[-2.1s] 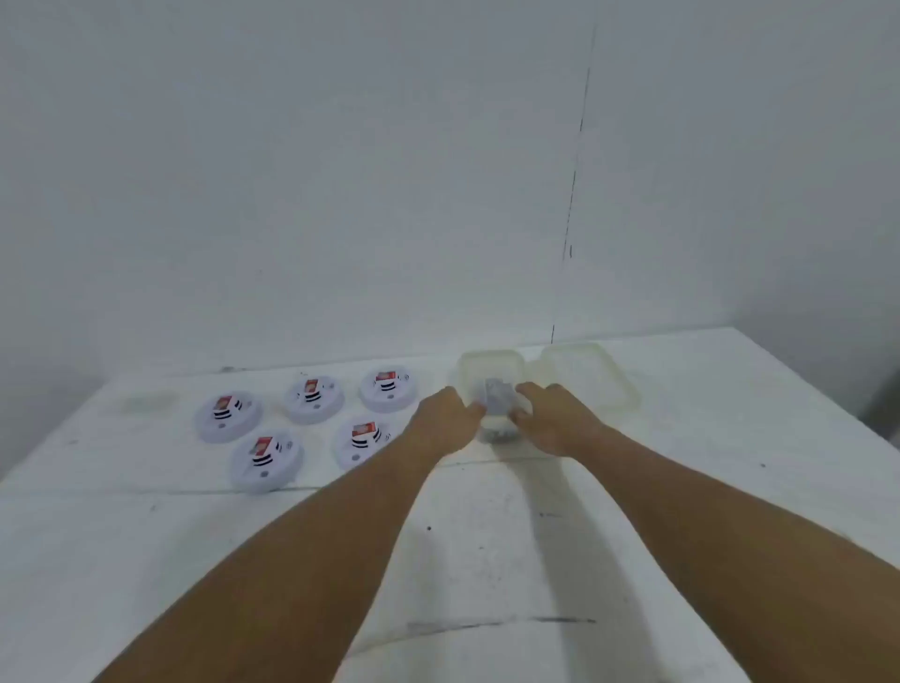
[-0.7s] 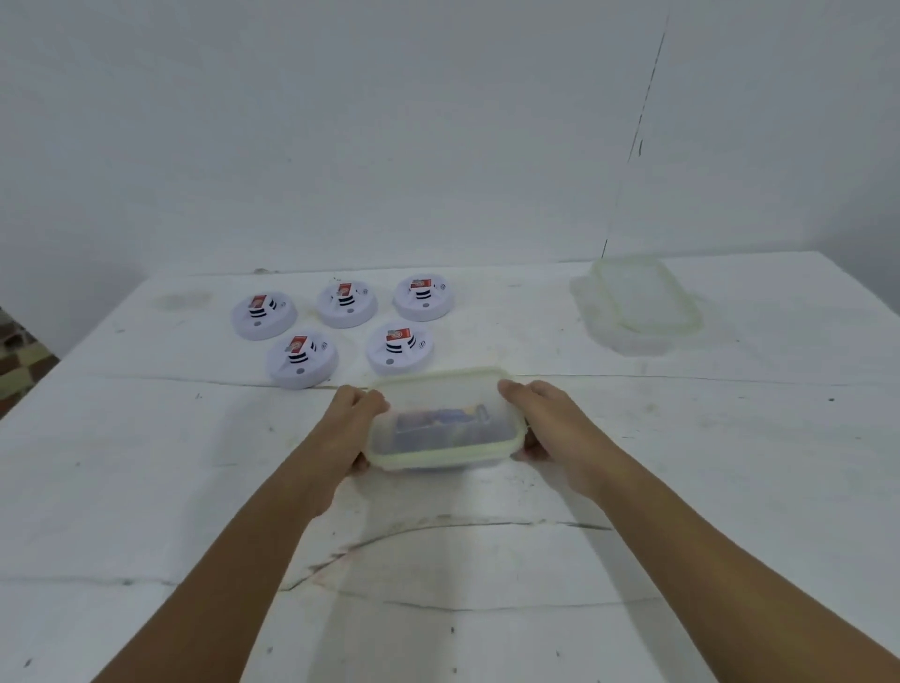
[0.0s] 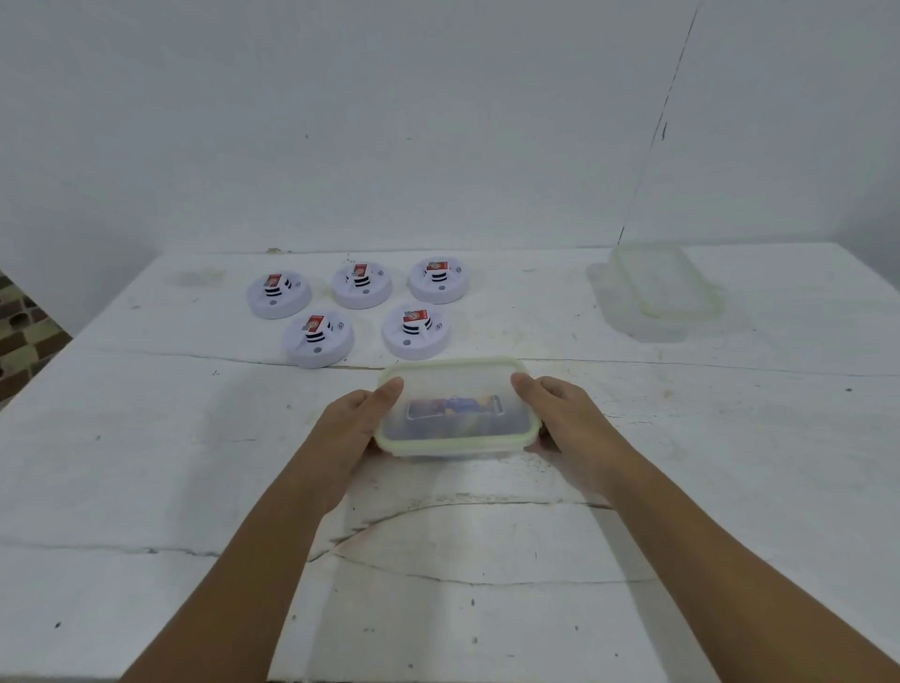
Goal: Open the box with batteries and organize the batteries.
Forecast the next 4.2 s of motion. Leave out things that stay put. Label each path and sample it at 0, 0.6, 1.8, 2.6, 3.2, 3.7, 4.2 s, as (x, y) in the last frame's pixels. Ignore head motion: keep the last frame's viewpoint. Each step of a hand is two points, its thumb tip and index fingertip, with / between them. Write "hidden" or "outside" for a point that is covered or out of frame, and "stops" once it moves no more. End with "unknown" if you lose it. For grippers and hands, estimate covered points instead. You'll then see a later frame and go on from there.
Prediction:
left hand: (400, 375)/(399, 413) (411, 378)/(413, 403) (420, 383)/(413, 408) (423, 386)/(433, 413) (432, 389)/(434, 409) (425, 393)/(436, 406) (424, 391)/(433, 402)
right hand: (512, 373)/(521, 403) (508, 375)/(513, 399) (470, 377)/(494, 407) (469, 376)/(482, 416) (471, 378)/(473, 414) (468, 380)/(475, 415) (472, 373)/(519, 407)

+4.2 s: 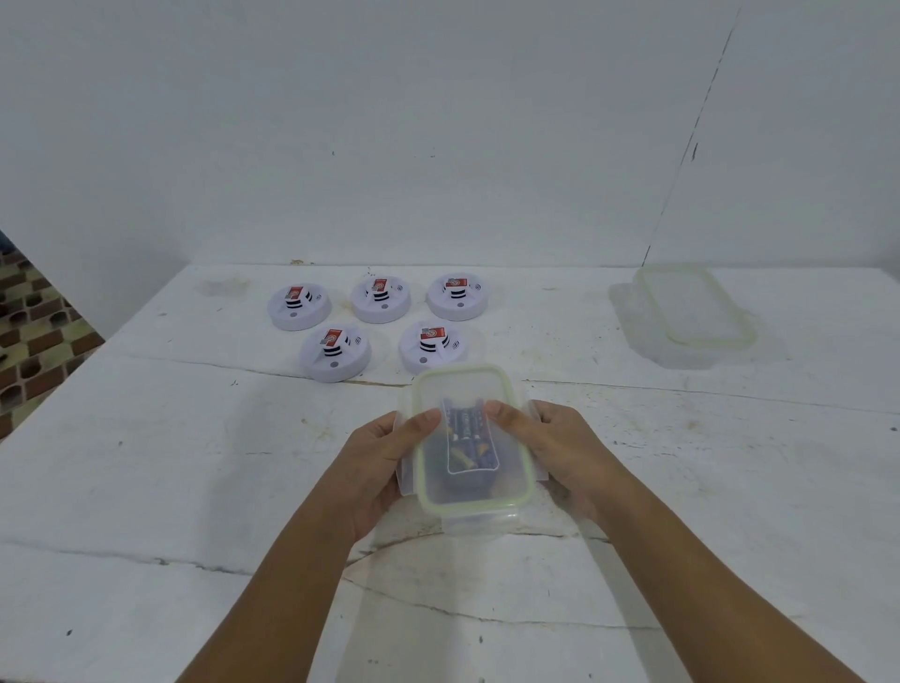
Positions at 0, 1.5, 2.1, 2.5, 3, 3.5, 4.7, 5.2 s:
clear plastic box of batteries: (471, 451) (449, 439) (447, 406) (539, 419) (535, 416) (561, 375) (563, 312) (563, 312)
clear labeled lid with green rim: (471, 438) (572, 356) (538, 439) (545, 452) (545, 452) (563, 402) (561, 337) (561, 337)
left hand: (439, 413)/(448, 424) (409, 432)/(397, 438) (401, 400)/(384, 410) (501, 406)/(488, 410) (472, 419)/(467, 414) (506, 391)/(502, 369) (532, 330)/(528, 315) (696, 352)/(690, 379)
right hand: (488, 398)/(536, 434) (549, 314)/(579, 334) (532, 375)/(538, 401) (587, 397)/(577, 428) (569, 431)/(570, 405) (608, 381)/(586, 380) (657, 368)/(649, 342) (723, 330)/(714, 314)

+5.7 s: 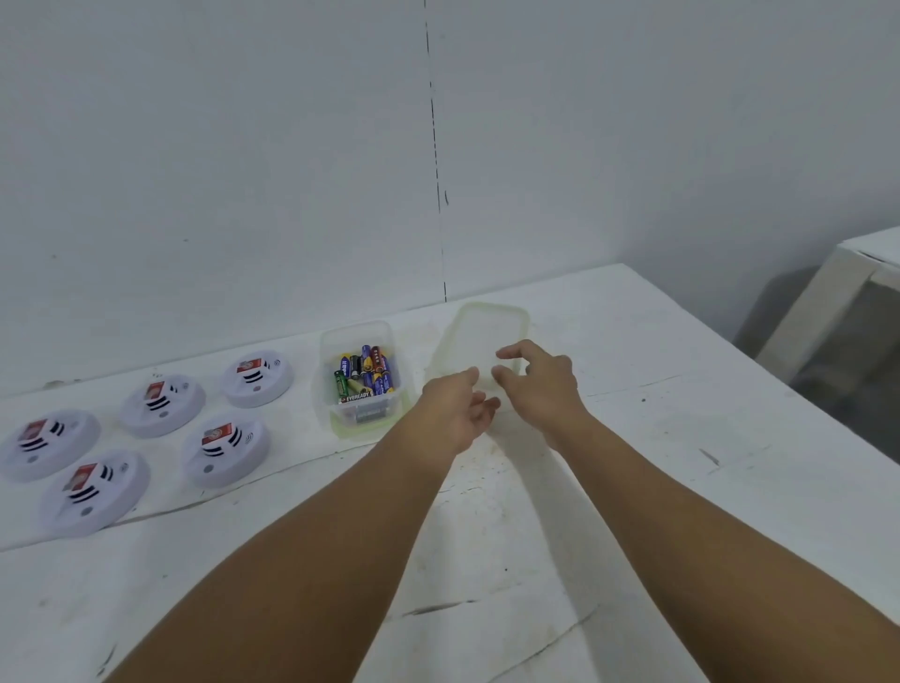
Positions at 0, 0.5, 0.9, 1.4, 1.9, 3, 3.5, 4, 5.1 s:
empty clear plastic box: (477, 358) (464, 406) (359, 480) (273, 537) (260, 544) (253, 548) (254, 545) (257, 547) (235, 576)
plain clear lid with green rim: (478, 345) (463, 394) (356, 465) (266, 523) (253, 532) (247, 535) (247, 532) (249, 535) (229, 562)
left hand: (484, 377)/(482, 384) (430, 412)/(425, 414) (284, 464)/(275, 476) (190, 510)/(200, 537) (153, 522)/(192, 542) (158, 534)/(190, 533) (153, 514)/(169, 544) (189, 621)/(212, 652) (179, 550)/(212, 556)
right hand: (498, 364)/(497, 354) (511, 350)/(510, 368) (403, 417)/(412, 431) (302, 451)/(311, 481) (287, 464)/(342, 499) (289, 496)/(316, 504) (290, 490)/(324, 488) (286, 440)/(286, 475) (248, 507)/(281, 528)

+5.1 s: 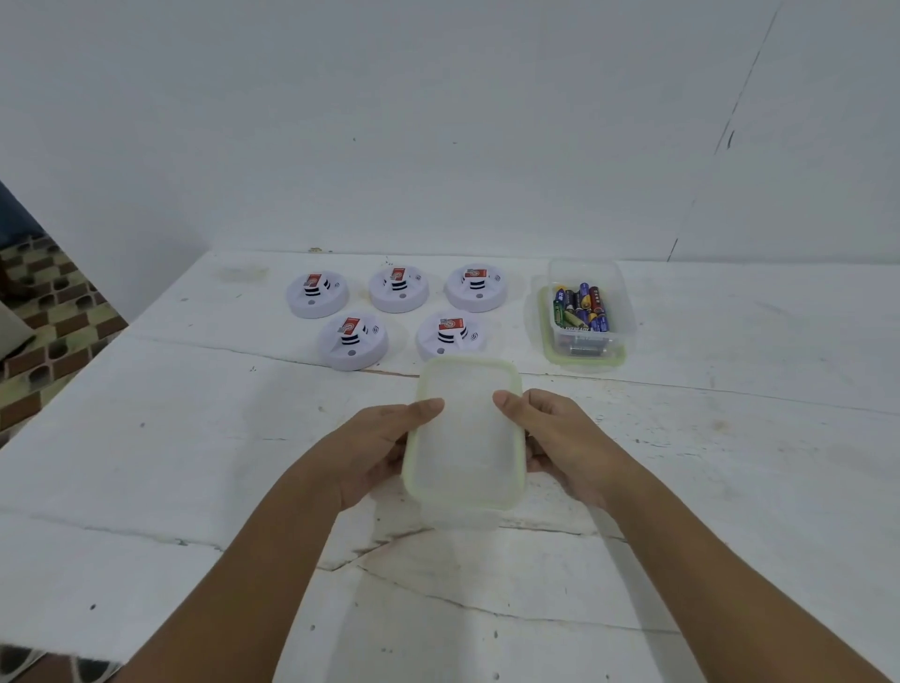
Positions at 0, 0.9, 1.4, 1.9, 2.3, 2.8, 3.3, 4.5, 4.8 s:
empty clear plastic box: (465, 444) (462, 440) (464, 442) (453, 436) (442, 416) (430, 396) (538, 416) (634, 458) (692, 434)
plain clear lid with green rim: (465, 431) (462, 426) (464, 428) (477, 387) (574, 344) (527, 439) (540, 445) (630, 481) (683, 453)
left hand: (442, 405)/(447, 421) (438, 403)/(442, 405) (434, 398)/(439, 411) (412, 403)/(432, 396) (397, 406)/(400, 371) (387, 380)/(390, 343) (495, 402)/(487, 370) (575, 444)/(571, 448) (635, 437)/(624, 424)
right hand: (494, 392)/(511, 420) (486, 386)/(500, 415) (495, 406)/(532, 431) (507, 337)/(511, 361) (560, 336)/(579, 320) (507, 397)/(511, 413) (584, 392)/(572, 383) (704, 466)/(714, 471) (761, 440)/(770, 444)

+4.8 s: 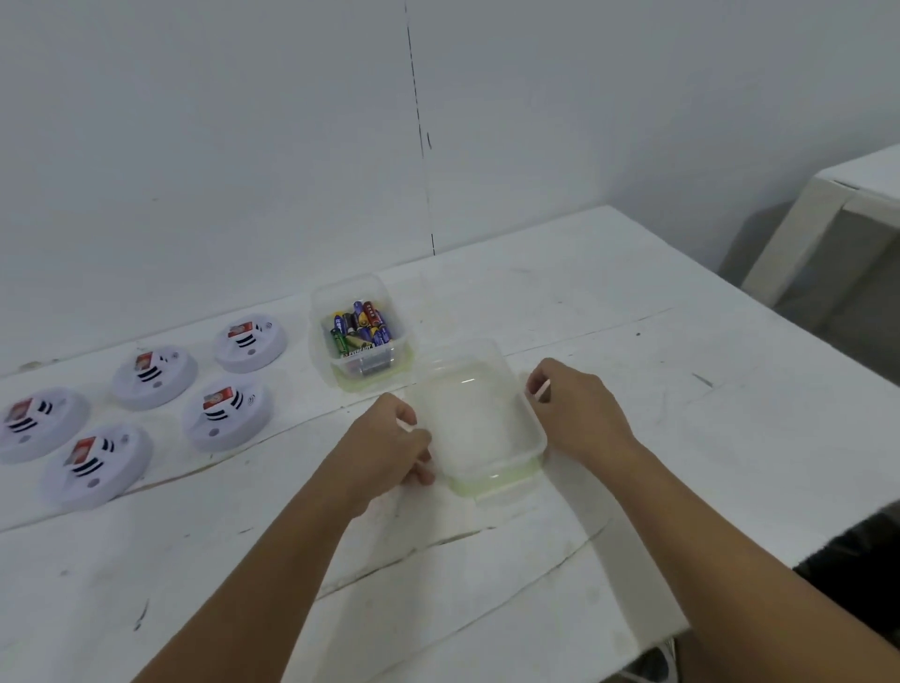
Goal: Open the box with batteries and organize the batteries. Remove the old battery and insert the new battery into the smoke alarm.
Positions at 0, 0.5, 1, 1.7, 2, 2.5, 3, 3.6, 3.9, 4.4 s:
empty clear plastic box: (475, 410) (487, 327) (470, 299) stops
plain clear lid with green rim: (475, 430) (487, 346) (471, 317) stops
round white smoke alarm: (226, 411) (226, 411) (226, 411) (226, 411) (226, 411) (214, 414) (243, 464) (249, 462) stops
left hand: (427, 437)/(416, 428) (459, 366)/(466, 352) (449, 336)/(454, 331) (357, 421)/(354, 438) (261, 413)/(240, 388) (256, 417)/(223, 393) (199, 423)/(268, 414) (211, 418)/(280, 418) (216, 415)/(285, 419) (218, 421)/(284, 422)
right hand: (524, 392)/(532, 393) (537, 335)/(530, 358) (523, 312)/(514, 331) (404, 396)/(411, 404) (299, 412)/(299, 416) (284, 409)/(287, 403) (237, 462)/(253, 418) (233, 484)/(253, 425) (232, 485)/(262, 430) (238, 500)/(262, 431)

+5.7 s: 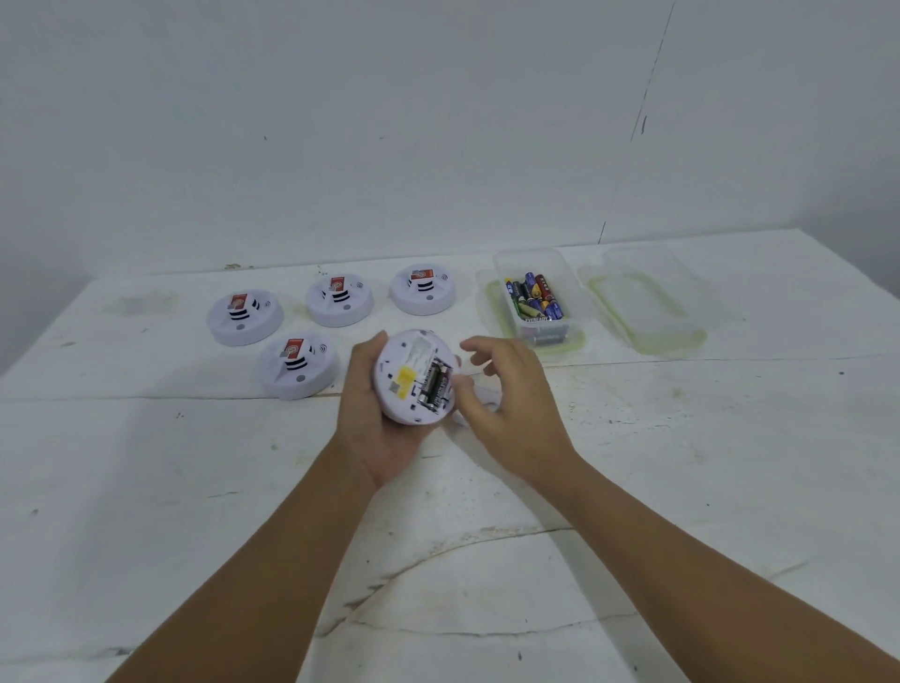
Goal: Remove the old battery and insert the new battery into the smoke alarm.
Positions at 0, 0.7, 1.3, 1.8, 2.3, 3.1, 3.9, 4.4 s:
round white smoke alarm: (416, 377) (422, 379) (429, 381) (431, 380) (434, 382) (436, 381) (431, 380) (427, 379)
black AA battery: (432, 382) (437, 386) (440, 386) (447, 392) (449, 394) (452, 395) (482, 369) (474, 387)
left hand: (390, 335)/(435, 339) (403, 336)/(447, 352) (408, 341)/(451, 356) (406, 339)/(452, 362) (412, 339)/(458, 364) (417, 338)/(459, 366) (406, 337)/(451, 354) (404, 339)/(450, 352)
right hand: (458, 380)/(464, 348) (432, 399)/(444, 366) (433, 410)/(448, 372) (437, 403)/(442, 370) (443, 406)/(446, 381) (446, 405)/(445, 386) (482, 370)/(472, 358) (441, 393)/(457, 379)

